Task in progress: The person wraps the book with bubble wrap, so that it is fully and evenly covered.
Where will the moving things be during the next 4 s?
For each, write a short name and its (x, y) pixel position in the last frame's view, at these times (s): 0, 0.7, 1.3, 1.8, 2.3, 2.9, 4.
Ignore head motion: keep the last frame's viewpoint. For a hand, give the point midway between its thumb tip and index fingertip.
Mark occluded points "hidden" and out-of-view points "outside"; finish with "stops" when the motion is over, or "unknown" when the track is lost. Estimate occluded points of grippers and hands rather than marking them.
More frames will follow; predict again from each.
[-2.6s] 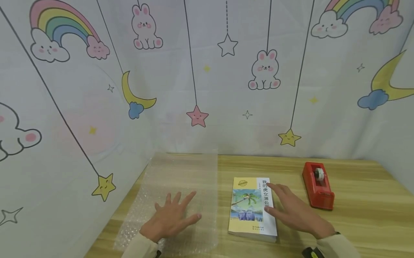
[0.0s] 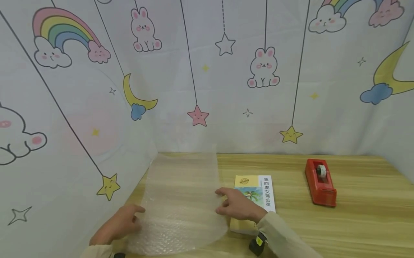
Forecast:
clear bubble wrap sheet: (182, 201) (189, 202) (192, 201) stops
left hand: (141, 217) (151, 225) (156, 228) (167, 212) (191, 180) (218, 163) (240, 167)
right hand: (212, 200) (223, 195) (229, 195) (232, 193) (241, 188) (250, 183) (262, 194)

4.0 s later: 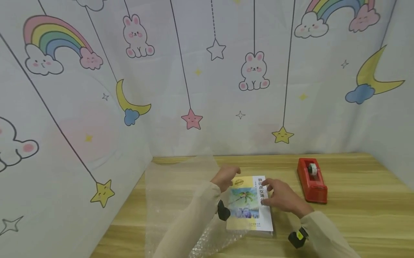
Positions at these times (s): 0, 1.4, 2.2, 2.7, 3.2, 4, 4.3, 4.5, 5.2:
paperback book with yellow illustrated cover: (249, 204) (258, 202) (264, 192) (265, 179) (246, 174) (211, 176) (202, 182) (198, 185) (186, 195)
left hand: (234, 168) (247, 177) (243, 169) (243, 164) (226, 165) (193, 169) (185, 174) (180, 178) (171, 188)
right hand: (257, 194) (266, 198) (269, 184) (269, 168) (251, 163) (218, 167) (210, 173) (206, 177) (198, 189)

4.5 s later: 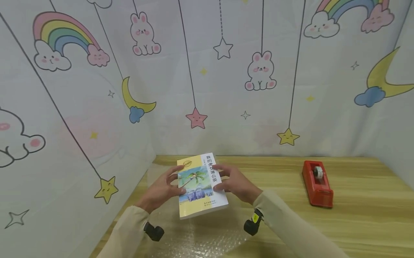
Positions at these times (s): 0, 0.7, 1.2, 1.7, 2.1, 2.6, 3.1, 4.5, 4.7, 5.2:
paperback book with yellow illustrated cover: (201, 185) (190, 194) (191, 201) (191, 200) (192, 198) (190, 196) (188, 196) (192, 198) stops
left hand: (184, 177) (174, 186) (174, 196) (174, 195) (175, 193) (175, 192) (173, 195) (176, 204) stops
right hand: (209, 176) (201, 189) (201, 192) (204, 197) (203, 198) (200, 199) (198, 203) (203, 206) (203, 207) (202, 214)

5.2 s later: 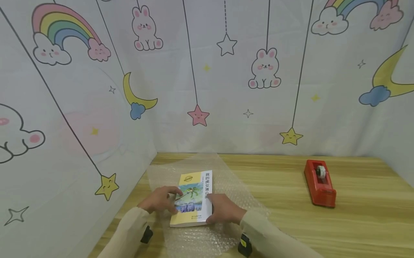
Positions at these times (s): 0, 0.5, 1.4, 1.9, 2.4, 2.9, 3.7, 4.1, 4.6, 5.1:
clear bubble wrap sheet: (202, 203) (202, 203) (202, 203) (202, 203) (200, 200) (204, 199) (202, 193) stops
left hand: (177, 204) (178, 203) (178, 201) (178, 201) (179, 199) (180, 201) (181, 203) (178, 202) (179, 189) (180, 199)
right hand: (203, 213) (204, 214) (199, 244) (193, 247) (199, 244) (198, 247) (194, 224) (201, 209) (204, 197) (203, 193)

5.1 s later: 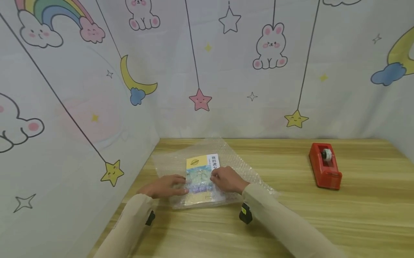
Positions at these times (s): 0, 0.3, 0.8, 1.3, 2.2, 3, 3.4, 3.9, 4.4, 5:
left hand: (185, 186) (185, 187) (184, 187) (189, 187) (189, 183) (183, 146) (182, 144) (182, 147) (185, 147) (186, 147)
right hand: (208, 179) (209, 181) (210, 181) (210, 181) (206, 194) stops

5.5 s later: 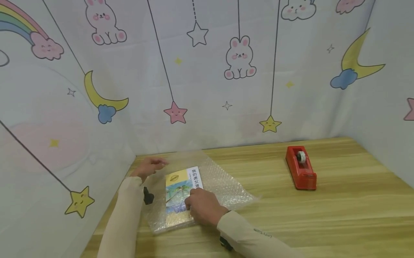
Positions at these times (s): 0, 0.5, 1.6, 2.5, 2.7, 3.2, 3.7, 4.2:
left hand: (164, 162) (165, 167) (166, 178) (167, 184) (166, 184) (166, 183) (156, 175) (137, 169)
right hand: (188, 209) (189, 209) (188, 208) (187, 201) (188, 202) (189, 204) stops

